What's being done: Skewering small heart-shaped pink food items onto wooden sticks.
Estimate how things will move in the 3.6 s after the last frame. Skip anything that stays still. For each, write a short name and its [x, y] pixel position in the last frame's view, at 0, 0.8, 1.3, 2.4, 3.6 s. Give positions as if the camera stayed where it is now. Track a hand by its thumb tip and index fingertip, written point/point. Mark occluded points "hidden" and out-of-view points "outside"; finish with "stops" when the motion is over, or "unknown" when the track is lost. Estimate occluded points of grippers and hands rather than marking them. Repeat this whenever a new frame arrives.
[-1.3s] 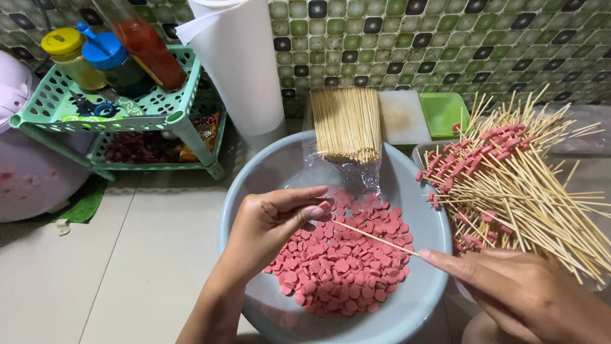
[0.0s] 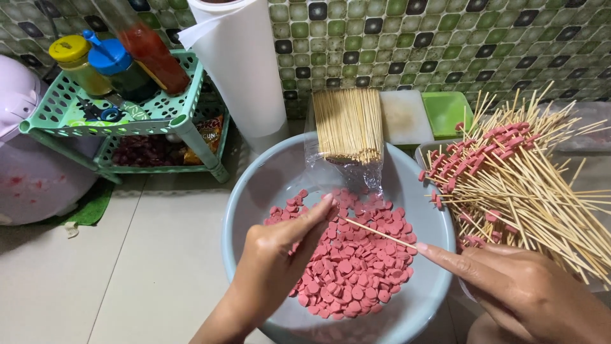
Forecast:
wooden skewer: [381, 234] [389, 261] [393, 273] hidden hidden
pink heart-shaped food piece: [334, 209] [343, 245] [350, 260] hidden hidden
left hand: [323, 231]/[329, 201] [334, 255]/[341, 236] [338, 267]/[346, 247] [327, 239]/[311, 239] [308, 240]/[311, 218]
right hand: [459, 285]/[420, 244] [492, 315]/[432, 269] outside/[434, 280] [602, 220]/[591, 210] [594, 208]/[601, 182]

